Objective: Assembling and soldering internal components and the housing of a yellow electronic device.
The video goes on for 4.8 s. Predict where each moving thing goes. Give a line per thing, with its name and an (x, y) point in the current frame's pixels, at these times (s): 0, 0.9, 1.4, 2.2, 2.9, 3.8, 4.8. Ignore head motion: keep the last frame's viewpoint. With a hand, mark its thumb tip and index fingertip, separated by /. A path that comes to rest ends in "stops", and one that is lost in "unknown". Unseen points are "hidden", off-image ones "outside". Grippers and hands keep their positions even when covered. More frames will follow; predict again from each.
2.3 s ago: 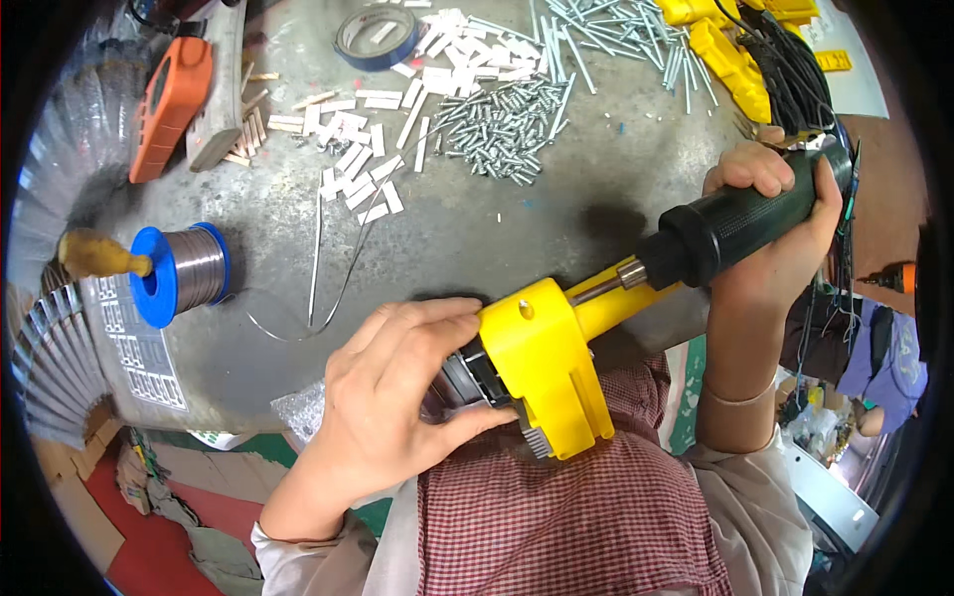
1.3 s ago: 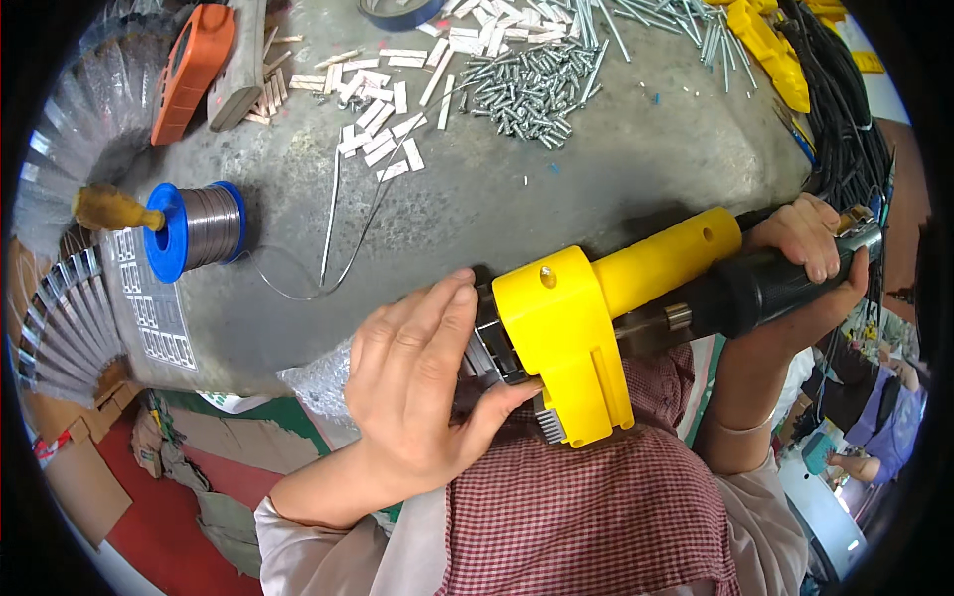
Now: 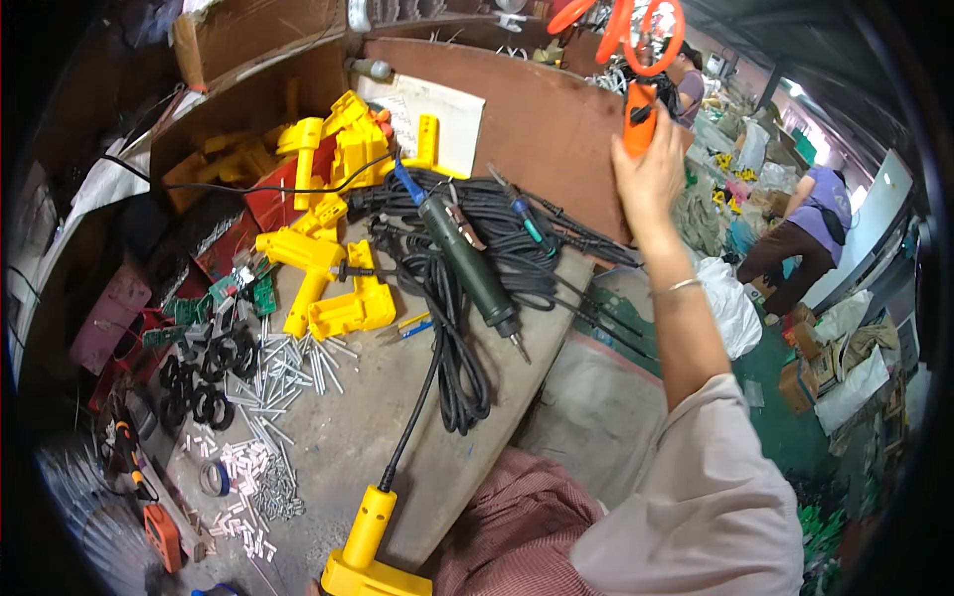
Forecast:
yellow corded device with wrapped metal plate: (358, 574) (354, 579) (350, 580) (339, 583) (332, 592) (363, 563) (362, 576)
orange pneumatic screwdriver: (639, 122) (389, 440) (380, 455) (404, 422) (637, 68) (591, 139) (591, 139)
green-handled pliers: (522, 212) (522, 212) (522, 212) (522, 212) (522, 212) hidden (552, 149)
left hand: outside/(313, 585) outside/(330, 587) outside/(332, 590) outside/(330, 587) outside outside/(311, 593) outside
right hand: (616, 137)/(659, 100) (377, 390)/(372, 384) (371, 405)/(369, 403) (380, 370)/(369, 378) (619, 7)/(626, 10) (457, 282)/(456, 270) (543, 154)/(549, 148)

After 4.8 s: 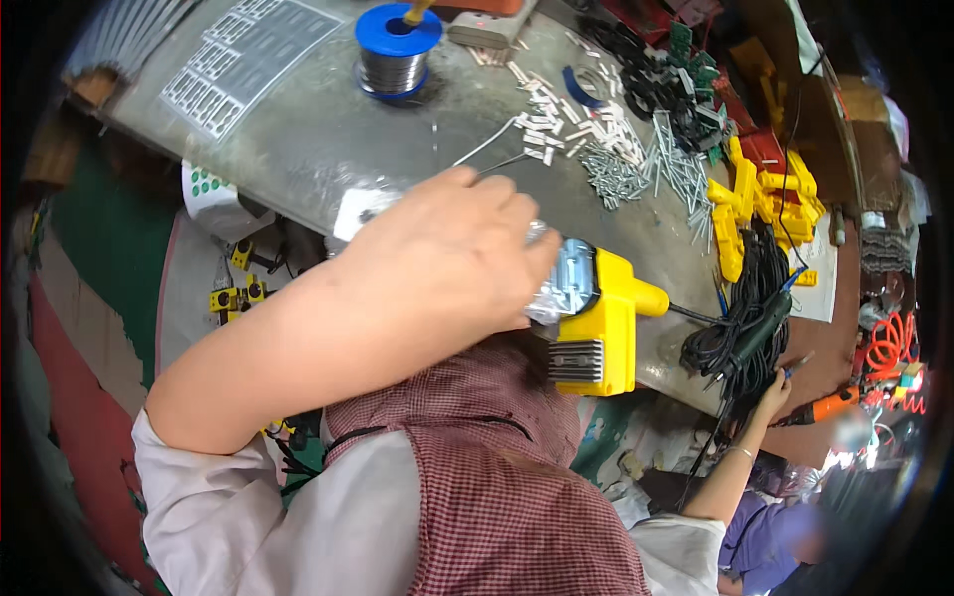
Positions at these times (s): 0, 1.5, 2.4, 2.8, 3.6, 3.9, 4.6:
yellow corded device with wrapped metal plate: (599, 298) (592, 287) (587, 274) (599, 270) (592, 219) stops
green-handled pliers: (787, 372) (620, 380) hidden hidden hidden hidden hidden
white sheet of green stickers: (221, 206) (221, 206) (221, 206) (221, 206) (221, 206) (205, 217) (195, 217)
left hand: (502, 309)/(547, 242) (491, 263)/(551, 214) (496, 228)/(458, 217) (456, 227)/(440, 209) (180, 226)/(168, 210) (229, 202)/(231, 185) (227, 193)/(227, 180)
right hand: (780, 365)/(780, 368) (632, 388)/(652, 344) (722, 316)/(734, 296) (732, 321)/(739, 304) (752, 311)/(753, 292) (355, 233)/(333, 193) (225, 177)/(232, 164)

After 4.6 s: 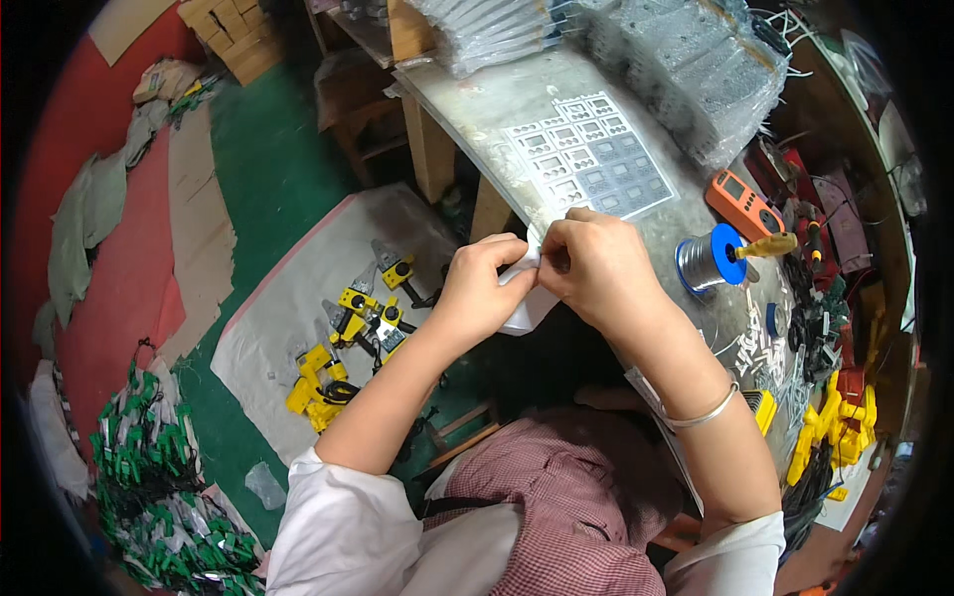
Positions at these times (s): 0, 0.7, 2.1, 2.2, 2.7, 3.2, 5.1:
yellow corded device with wrapped metal plate: (760, 417) (760, 417) (738, 443) (720, 441) (781, 439) hidden hidden
left hand: (529, 273)/(528, 259) (526, 285)/(525, 273) (713, 496)/(750, 479) (726, 486)/(753, 468) (840, 492)/(880, 458) (469, 510)/(470, 490) outside
right hand: (547, 265)/(557, 258) (600, 260)/(598, 259) (756, 543)/(777, 505) (755, 534)/(766, 507) (865, 506)/(880, 477) (534, 578)/(529, 517) (716, 542)/(727, 538)

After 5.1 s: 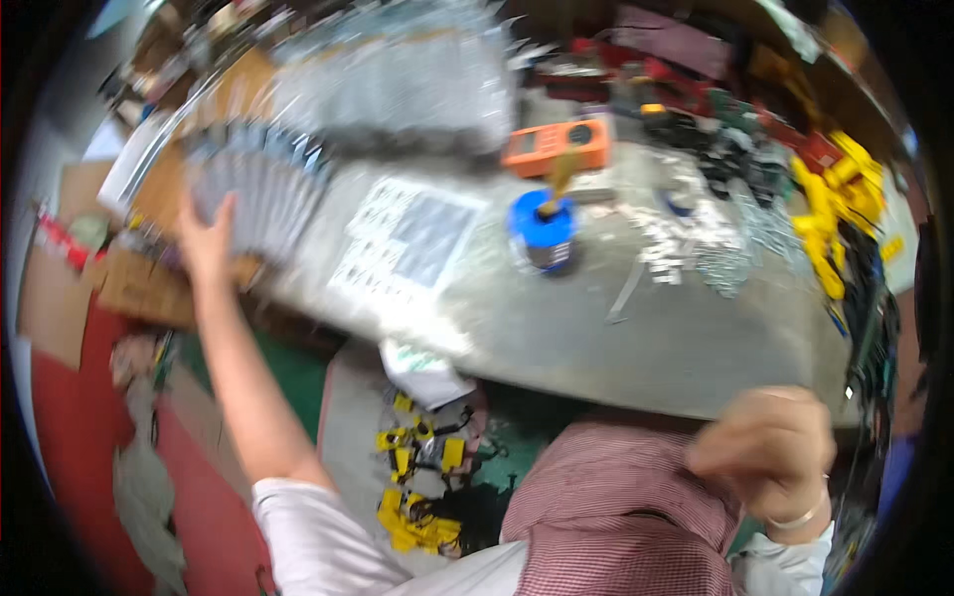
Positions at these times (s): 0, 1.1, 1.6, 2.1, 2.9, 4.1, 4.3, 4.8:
bubble-wrapped metal heating plate: hidden (670, 362) (675, 368) (665, 356) (657, 364) (718, 355) stops
black plastic ring: hidden (748, 196) (771, 352) (735, 371) (734, 369) (756, 362) (756, 362) hidden
black plastic ring: hidden (735, 185) (734, 219) stops
yellow housing half with display window: hidden hidden hidden hidden (819, 197) (695, 271) (707, 254) (741, 288)
left hand: (227, 193)/(204, 186) (720, 424)/(748, 353) (714, 414)/(747, 326) (722, 408)/(758, 332) (725, 420)/(750, 345) (716, 354)/(700, 276) (713, 330)/(692, 262) (737, 334)/(740, 255)
right hand: (753, 465)/(756, 459) (736, 204)/(743, 196) (786, 365)/(779, 360) (744, 400)/(748, 376) (853, 202)/(854, 197) (765, 197)/(766, 189) (794, 228)/(794, 219) (813, 324)/(813, 302)

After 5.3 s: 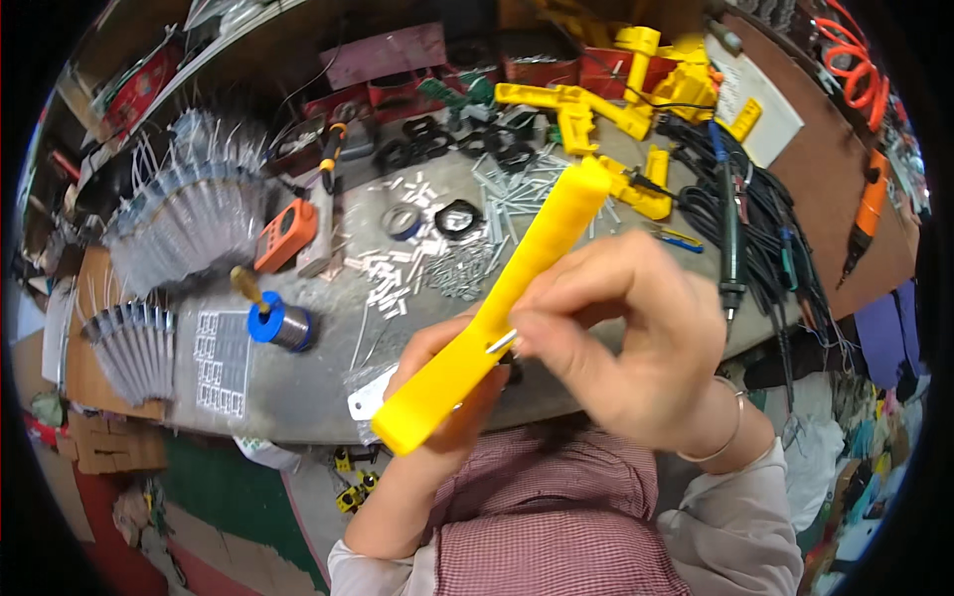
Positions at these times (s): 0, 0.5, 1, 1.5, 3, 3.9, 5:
dark green electric screwdriver: (730, 235) (730, 235) (730, 235) (730, 235) (776, 241) (660, 266) (652, 286)
bubble-wrapped metal heating plate: (380, 395) (380, 395) (419, 374) hidden hidden (440, 350) (374, 381)
yellow housing half with display window: (474, 346) (493, 327) (528, 340) hidden hidden (514, 344) (520, 340)
left hand: (499, 364)/(475, 318) (488, 389)/(470, 299) (511, 410)/(488, 330) (497, 389)/(515, 304) (462, 385)/(472, 295) (511, 399)/(530, 306) (503, 412)/(474, 353)
right hand: (514, 329)/(536, 304) (573, 324)/(543, 289) (576, 356)/(566, 332) (641, 264)/(662, 234) (773, 173)/(730, 173) (722, 238)/(684, 224) (708, 238)/(683, 237)

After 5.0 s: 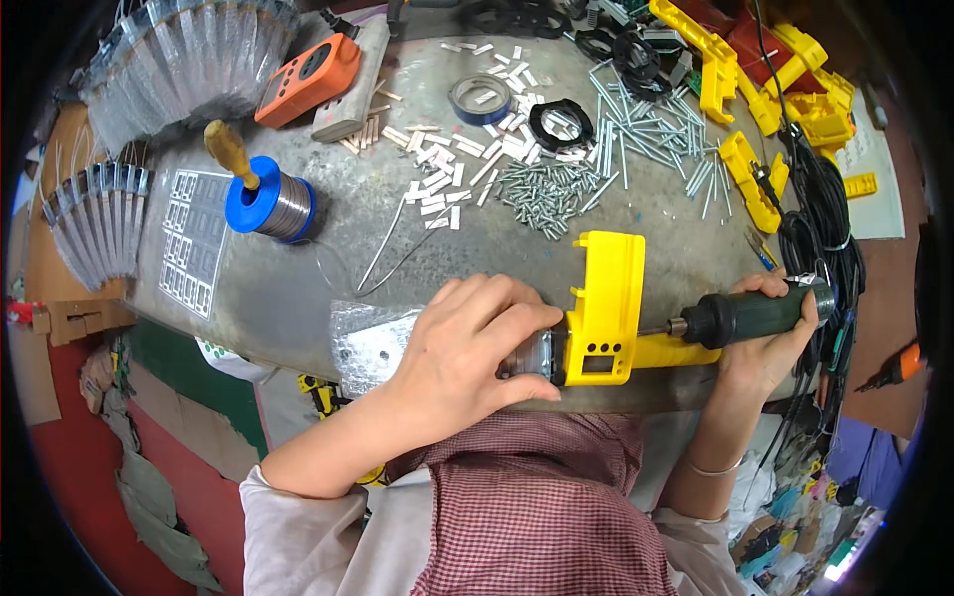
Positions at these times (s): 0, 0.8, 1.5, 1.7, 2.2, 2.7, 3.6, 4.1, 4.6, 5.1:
dark green electric screwdriver: (748, 314) (761, 304) (754, 368) (756, 370) (753, 372) (831, 342) (849, 285) stops
bubble-wrapped metal heating plate: (417, 346) (423, 351) (420, 353) (417, 355) (422, 357) (426, 340) (409, 328) (401, 334) (416, 328) (416, 328)
black plastic ring: (559, 355) (562, 361) (546, 352) (548, 354) (558, 358) (561, 346) (535, 348) (537, 352) (527, 330) (527, 330)
yellow housing half with display window: (608, 320) (608, 324) (587, 317) (587, 318) (603, 324) (607, 316) (582, 351) (582, 348) (577, 339) (577, 339)
yellow housing half: (710, 60) (710, 60) (710, 60) (710, 60) (710, 60) (710, 60) (724, 52) (722, 83) stops
green circuit board with wires: hidden hidden hidden hidden hidden hidden hidden (646, 6) (614, 12) (624, 11)
left hand: (554, 398)/(547, 317) (551, 403)/(548, 332) (546, 403)/(543, 311) (548, 405)/(541, 313) (554, 403)/(552, 318) (516, 399)/(534, 305) (528, 386)/(553, 289) (541, 397)/(564, 294) (239, 52)/(247, 28) outside
right hand: (808, 295)/(785, 274) (820, 273)/(794, 253) (819, 355)/(797, 322) (818, 363)/(800, 327) (817, 369)/(797, 339) (866, 330)/(845, 296) (715, 39)/(723, 32) outside/(677, 1) outside (644, 2)/(652, 9)

